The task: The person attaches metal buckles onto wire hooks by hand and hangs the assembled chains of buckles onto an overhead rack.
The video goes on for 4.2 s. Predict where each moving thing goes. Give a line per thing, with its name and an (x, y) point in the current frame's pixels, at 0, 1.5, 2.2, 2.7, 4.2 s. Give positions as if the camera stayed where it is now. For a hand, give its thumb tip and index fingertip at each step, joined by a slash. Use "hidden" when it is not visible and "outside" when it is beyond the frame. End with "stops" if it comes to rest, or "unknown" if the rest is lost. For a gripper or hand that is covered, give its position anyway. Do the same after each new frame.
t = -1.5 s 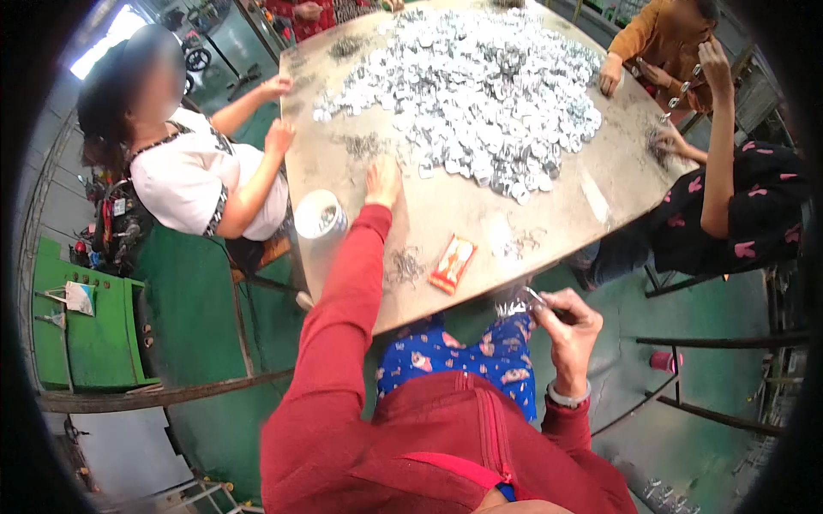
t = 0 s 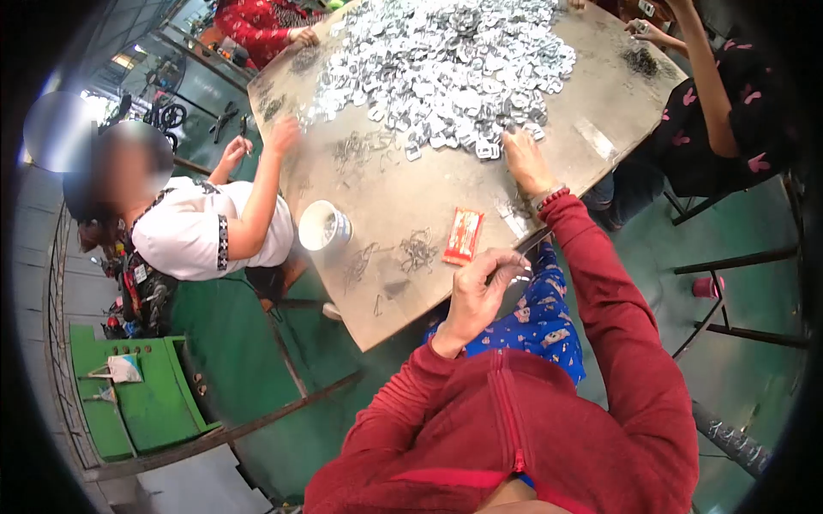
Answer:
chain of metal buckles on wire hooks: (519, 276) (519, 249) (564, 283) (685, 384) outside
left hand: (513, 268)/(518, 262) (380, 158)/(372, 163) (565, 242)/(559, 228) (733, 296)/(741, 276) (540, 254)/(544, 249)
right hand: (509, 151)/(504, 140) (541, 238)/(545, 232) (575, 246)/(573, 232) (723, 381)/(737, 363) unknown

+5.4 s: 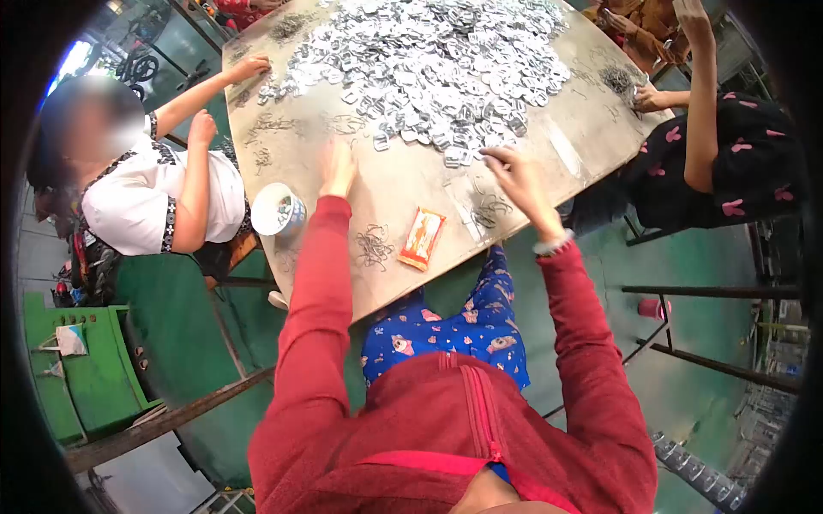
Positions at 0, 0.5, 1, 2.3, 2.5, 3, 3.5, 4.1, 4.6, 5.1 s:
chain of metal buckles on wire hooks: hidden hidden (455, 227) (481, 241) (490, 237) (551, 254) (523, 302) (508, 294) (494, 287) (516, 270)
left hand: (350, 145)/(345, 146) (399, 216)/(399, 212) (445, 224)/(444, 217) (467, 258)/(469, 253) (419, 205)/(424, 200) (362, 132)/(357, 130) (424, 205)/(428, 200) (501, 288)/(506, 285) (487, 284)/(491, 278) (509, 288)/(509, 278)
right hand: (489, 161)/(484, 150) (456, 160)/(459, 151) (458, 233)/(458, 221) (496, 246)/(501, 233) (511, 242)/(516, 233) (567, 260)/(571, 254) (538, 305)/(543, 295) (537, 278)/(534, 268) (523, 125)/(528, 121) (534, 272)/(540, 260)

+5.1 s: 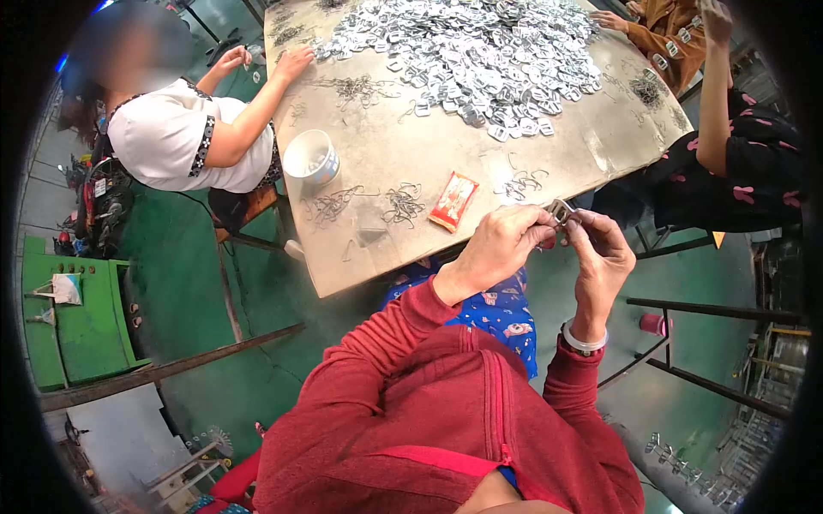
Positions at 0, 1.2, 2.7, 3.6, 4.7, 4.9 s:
chain of metal buckles on wire hooks: (556, 218) (554, 236) (555, 236) (549, 240) (555, 214) (546, 217)
left hand: (549, 234)/(549, 226) (384, 104)/(384, 99) (553, 240)/(552, 232) (544, 229)/(543, 222) (545, 232)/(543, 222) (526, 239)/(525, 225)
right hand: (572, 222)/(578, 212) (565, 242)/(571, 231) (561, 244)/(563, 236) (598, 173)/(587, 172) (570, 221)/(575, 205) (558, 227)/(563, 211)

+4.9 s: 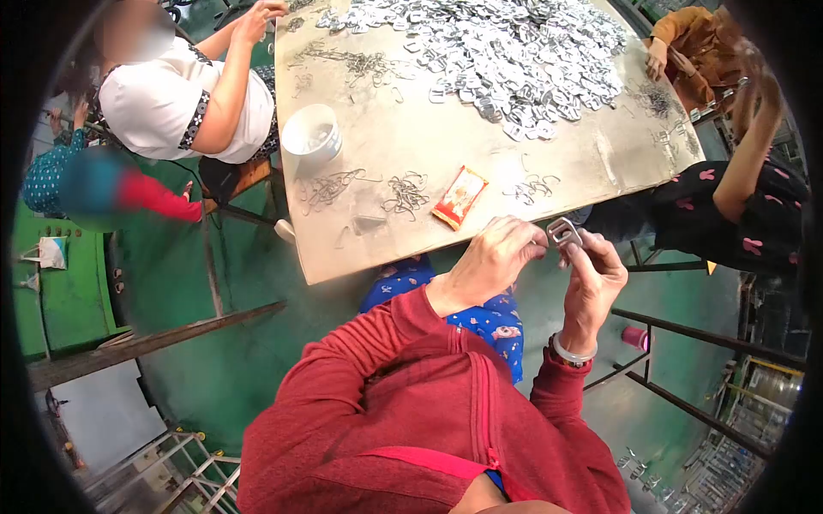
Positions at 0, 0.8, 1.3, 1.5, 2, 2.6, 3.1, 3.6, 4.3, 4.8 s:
chain of metal buckles on wire hooks: (562, 235) (547, 251) (561, 255) (568, 253) (554, 253) (553, 243) (559, 229) (562, 244) (570, 259) (559, 259)
silver metal buckle: hidden hidden hidden hidden hidden (562, 193) (567, 223) hidden hidden hidden
left hand: (537, 254)/(538, 240) (404, 108)/(408, 100) (554, 267)/(556, 259) (559, 255)/(562, 248) (544, 252)/(546, 247) (549, 241)/(552, 235) (533, 236)/(535, 213) (366, 113)/(359, 102) (560, 271)/(563, 261) (550, 253)/(554, 252)
right hand: (573, 247)/(581, 232) (567, 258)/(571, 249) (563, 260)/(569, 250) (564, 262)/(569, 254) (556, 124)/(560, 115) (578, 189)/(582, 178) (579, 235)/(590, 230) (587, 251)/(597, 253) (568, 269)/(576, 262) (584, 168)/(581, 165)

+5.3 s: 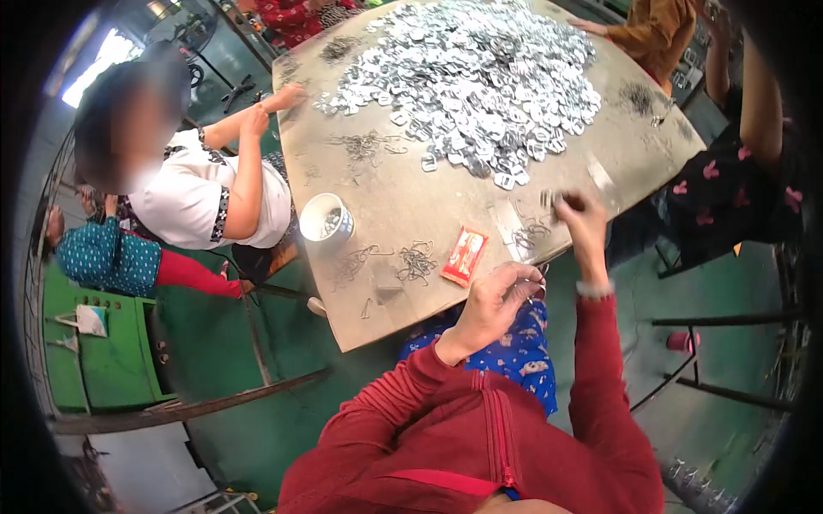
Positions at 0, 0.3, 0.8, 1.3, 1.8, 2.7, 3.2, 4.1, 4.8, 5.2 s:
chain of metal buckles on wire hooks: (538, 283) (559, 277) (541, 312) (558, 315) (541, 310) (530, 301) (533, 296) (536, 277) (559, 309) (543, 310)
silver metal buckle: (550, 202) (562, 270) hidden hidden hidden hidden hidden hidden hidden hidden
left hand: (532, 285)/(534, 279) (548, 295)/(550, 287) (437, 179)/(439, 167) (401, 164)/(402, 160) (544, 285)/(547, 276) (522, 292)/(527, 289) (535, 283)/(536, 280) (379, 158)/(378, 154) (435, 188)/(443, 184) (525, 280)/(530, 278)
right hand: (557, 200)/(558, 195) (576, 279)/(580, 267) (573, 308)/(577, 302) (580, 310)/(584, 304) (570, 297)/(575, 284) (526, 182)/(526, 169) (561, 269)/(562, 255) (555, 283)/(555, 268) (578, 300)/(577, 287) (555, 309)/(555, 297)

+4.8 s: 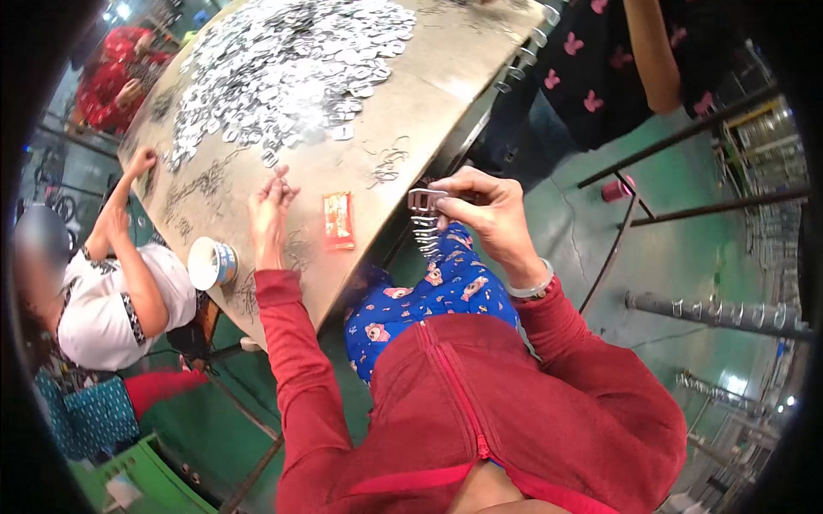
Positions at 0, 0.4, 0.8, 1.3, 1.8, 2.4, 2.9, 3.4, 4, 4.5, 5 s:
chain of metal buckles on wire hooks: (426, 221) (416, 231) (414, 236) (419, 221) (399, 219) (362, 214) (372, 197) (407, 201) (418, 225) (414, 225) (414, 199)
silver metal buckle: hidden hidden hidden hidden hidden (352, 162) (369, 192) hidden hidden hidden hidden
left hand: (276, 179)/(283, 171) (375, 214)/(380, 208) (378, 218)/(378, 210) (411, 221)/(404, 212) (394, 218)/(389, 210) (362, 212)/(362, 207) (362, 214)/(357, 206) (223, 188)/(222, 192) (362, 187)/(363, 179) (414, 200)/(411, 190) (407, 201)/(408, 195)
right hand: (441, 201)/(433, 190) (428, 224)/(421, 212) (426, 227)/(420, 214) (425, 219)/(424, 207) (352, 134)/(346, 130) (355, 156)/(349, 153) (386, 188)/(379, 176) (422, 200)/(413, 187) (432, 202)/(430, 177) (424, 204)/(423, 193) (371, 103)/(378, 105)

